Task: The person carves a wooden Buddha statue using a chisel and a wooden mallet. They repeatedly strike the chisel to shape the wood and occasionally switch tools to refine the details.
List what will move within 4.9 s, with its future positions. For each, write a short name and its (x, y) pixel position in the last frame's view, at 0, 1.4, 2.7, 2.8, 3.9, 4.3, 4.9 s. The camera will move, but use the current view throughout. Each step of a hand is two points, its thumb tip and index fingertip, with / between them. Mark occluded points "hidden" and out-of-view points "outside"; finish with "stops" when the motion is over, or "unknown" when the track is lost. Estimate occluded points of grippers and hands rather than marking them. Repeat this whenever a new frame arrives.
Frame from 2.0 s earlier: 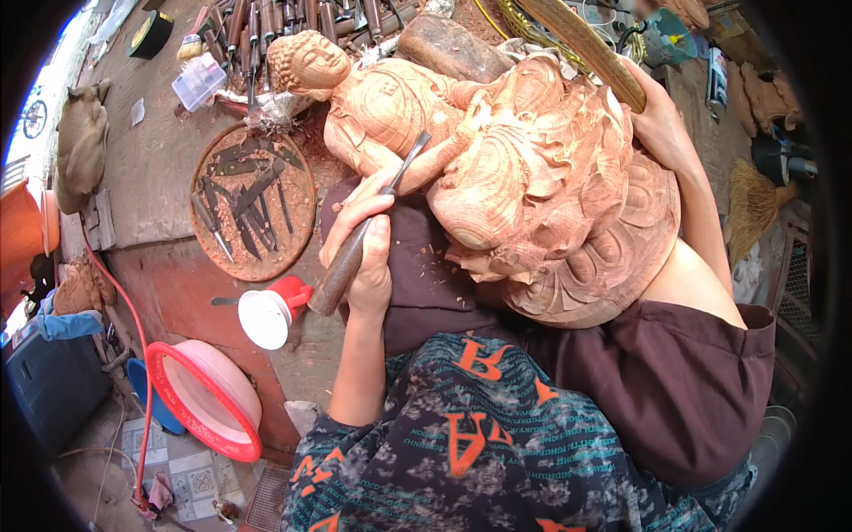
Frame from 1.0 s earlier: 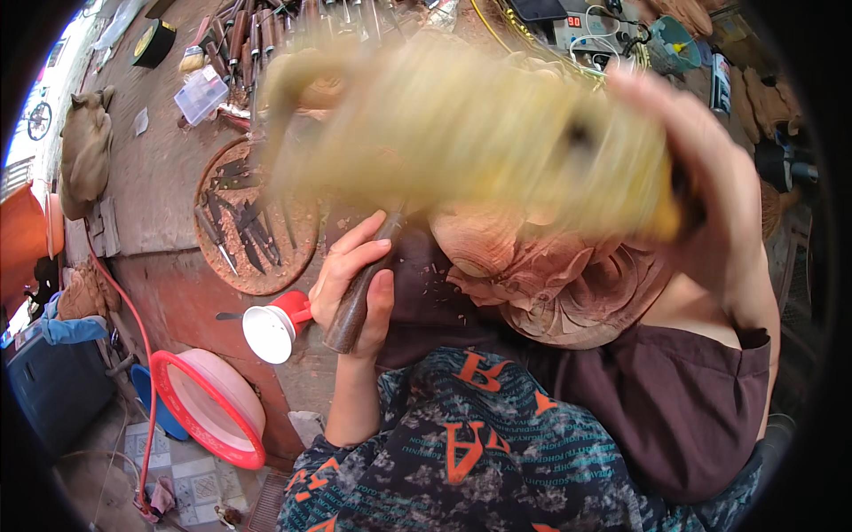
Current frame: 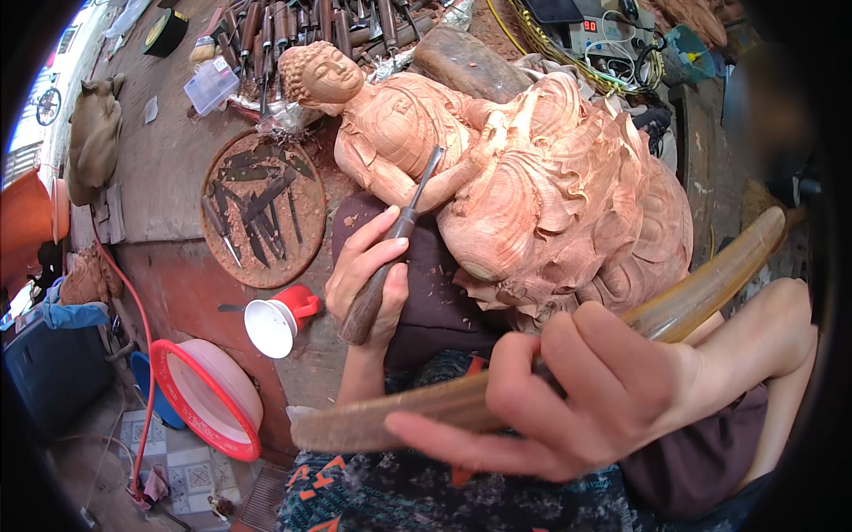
long curved wooden mallet: (572, 366) (582, 339) (616, 341) (617, 337) (604, 304) (605, 318) (685, 64)
flat-tipped chisel with dark wooden handle: (393, 246) (393, 243) (406, 243) (412, 242) (421, 223) (380, 255) (455, 41)
left hand: (400, 264)/(399, 238) (399, 266)/(398, 245) (427, 263)/(416, 235) (425, 269)/(413, 241) (434, 241)/(421, 212) (379, 285)/(367, 249) outside
right hand: (491, 393)/(442, 365) (492, 362)/(394, 373) (560, 353)/(472, 416) (562, 353)/(472, 419) (584, 311)/(493, 338) (586, 333)/(504, 357) (654, 84)/(660, 30)

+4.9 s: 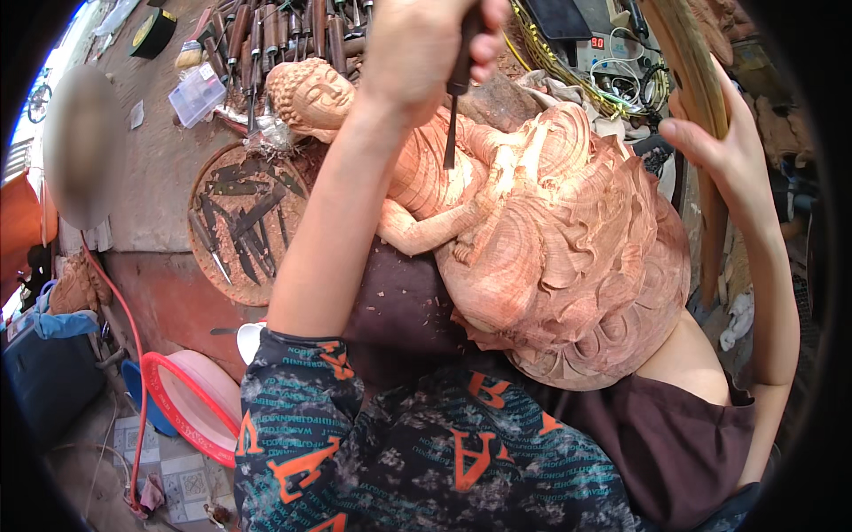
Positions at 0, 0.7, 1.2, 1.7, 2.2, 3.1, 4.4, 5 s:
long curved wooden mallet: (702, 100) (697, 111) (704, 118) (707, 122) (704, 127) (696, 132) (705, 132) (704, 133)
flat-tipped chisel with dark wooden handle: (461, 66) (510, 103) (509, 112) (507, 110) (480, 103) (498, 114) (460, 96) (483, 108)
left hand: outside (587, 47)/(586, 42) (585, 60)/(587, 59) (586, 58)/(591, 52) (559, 24)/(562, 14) (583, 56)/(582, 54) outside (573, 30)/(569, 40)
right hand: (668, 121)/(677, 59) (673, 121)/(669, 92) (678, 135)/(678, 98) (672, 139)/(676, 105) (671, 140)/(679, 97) (674, 148)/(679, 96) (677, 149)/(677, 112) (686, 144)/(686, 99)

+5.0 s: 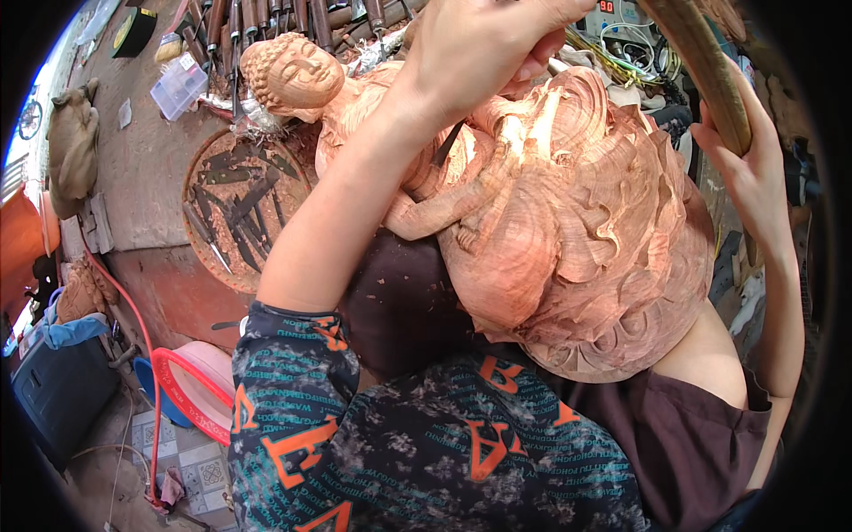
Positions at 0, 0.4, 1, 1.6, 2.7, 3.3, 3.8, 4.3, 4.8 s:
long curved wooden mallet: (727, 109) (734, 103) (743, 116) (748, 127) (741, 140) (701, 132) (671, 103) (665, 105) (658, 108)
flat-tipped chisel with dark wooden handle: (486, 73) (476, 79) (475, 81) (507, 59) (520, 37) (294, 46) outside outside (195, 48)
left hand: outside outside/(579, 2) outside (612, 25)/(603, 5) (598, 46)/outside outside outside outside (210, 12)/outside
right hand: (709, 120)/(707, 72) (706, 116)/(709, 68) (707, 122)/(712, 92) (712, 140)/(718, 92) (713, 142)/(720, 92) (690, 153)/(694, 86) (652, 138)/(653, 121) (641, 145)/(640, 133) (637, 142)/(641, 128)

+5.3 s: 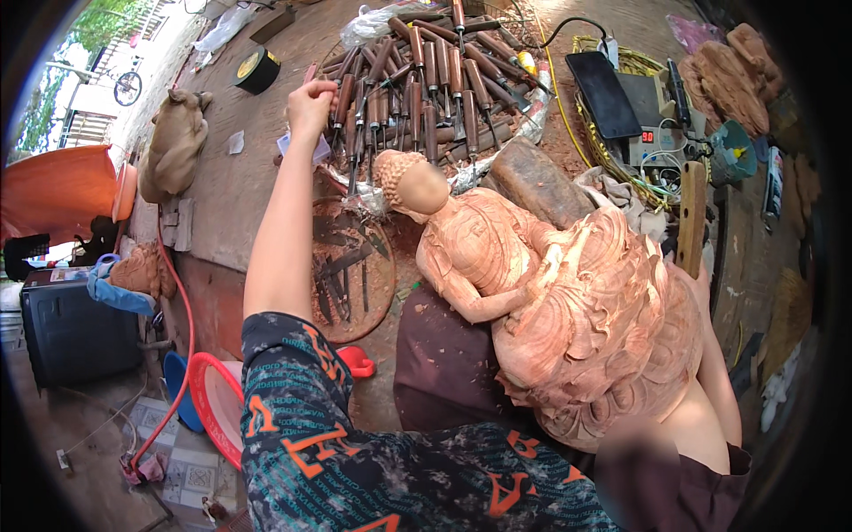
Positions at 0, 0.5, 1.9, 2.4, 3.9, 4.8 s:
long curved wooden mallet: (691, 226) (688, 222) (687, 224) (688, 223) (687, 269) (626, 443)
narrow gouge with dark brown handle: hidden hidden hidden hidden (326, 20) (470, 366)
left hand: (331, 93)/(336, 86) (329, 135)/(335, 133) (401, 146)/(387, 151) (376, 162)/(374, 152) outside/(304, 8) (488, 385)/(477, 372)
right hand: (670, 262)/(678, 244) (666, 259)/(675, 241) (664, 262)/(673, 242) (666, 262)/(673, 244) (673, 319)/(679, 295) (636, 428)/(606, 440)

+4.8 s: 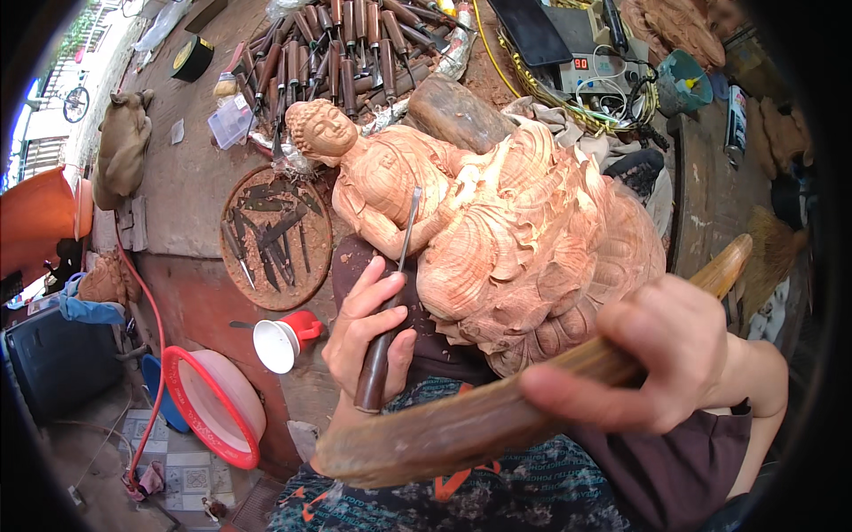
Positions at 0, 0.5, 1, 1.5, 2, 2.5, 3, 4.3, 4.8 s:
long curved wooden mallet: (572, 379) (597, 383) (615, 403) (599, 391) (613, 384) (620, 382) (586, 401) (542, 378) (532, 374)
narrow gouge with dark brown handle: (390, 303) (410, 294) (409, 312) (408, 304) (408, 301) (401, 312) (390, 323) (364, 318) (354, 310)
left hand: (413, 322)/(399, 309) (431, 287)/(427, 286) (430, 305)/(423, 297) (426, 299)/(422, 294) (427, 287)/(422, 283) (417, 306)/(416, 297) (413, 322)/(410, 312) (374, 332)/(382, 320) (365, 326)/(375, 319)
right hand: (589, 362)/(538, 373) (595, 356)/(522, 408) (590, 373)/(522, 450) (588, 371)/(531, 420) (616, 340)/(560, 405) (630, 323)/(567, 406) (574, 360)/(503, 438) (556, 373)/(480, 384) (548, 373)/(471, 379)

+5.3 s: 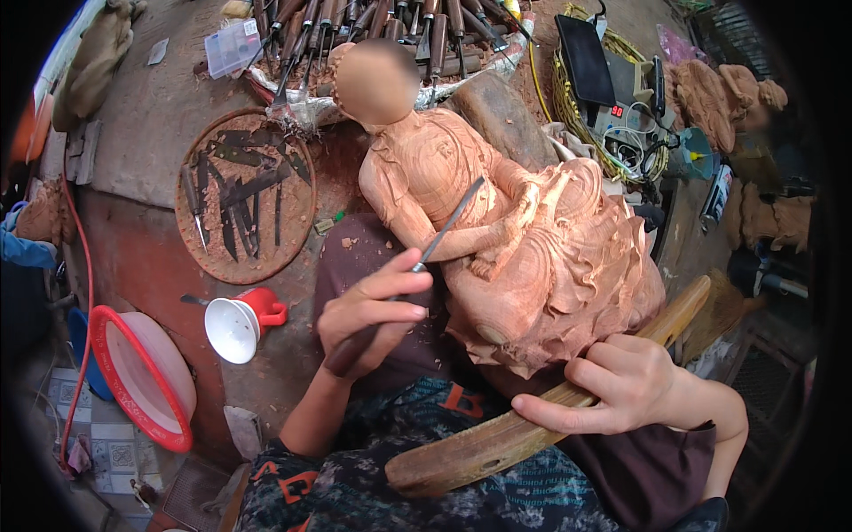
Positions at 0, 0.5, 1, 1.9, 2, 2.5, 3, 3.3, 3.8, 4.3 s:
long curved wooden mallet: (566, 399) (568, 409) (567, 401) (570, 394) (570, 394) (568, 395) (568, 394) (564, 395) (569, 395) (584, 271)
narrow gouge with dark brown handle: (402, 282) (296, 101) (285, 34) hidden hidden hidden hidden hidden hidden hidden
thin chisel with reddish-brown handle: hidden hidden hidden hidden hidden hidden hidden hidden (276, 20) (484, 85)
left hand: (401, 313)/(407, 309) (316, 115)/(307, 28) outside (341, 29)/(340, 30) (349, 41)/(344, 38) (301, 21)/(305, 24) (257, 51)/(257, 50) (269, 51)/(273, 49) (282, 32)/(290, 15) outside
right hand: (577, 393)/(519, 403) (585, 393)/(556, 368) (574, 392)/(550, 363) (572, 394)/(552, 361) (572, 394)/(551, 361) (572, 393)/(551, 362) (572, 393)/(554, 362) (569, 392)/(551, 362) (567, 389)/(556, 365) (644, 304)/(647, 240)

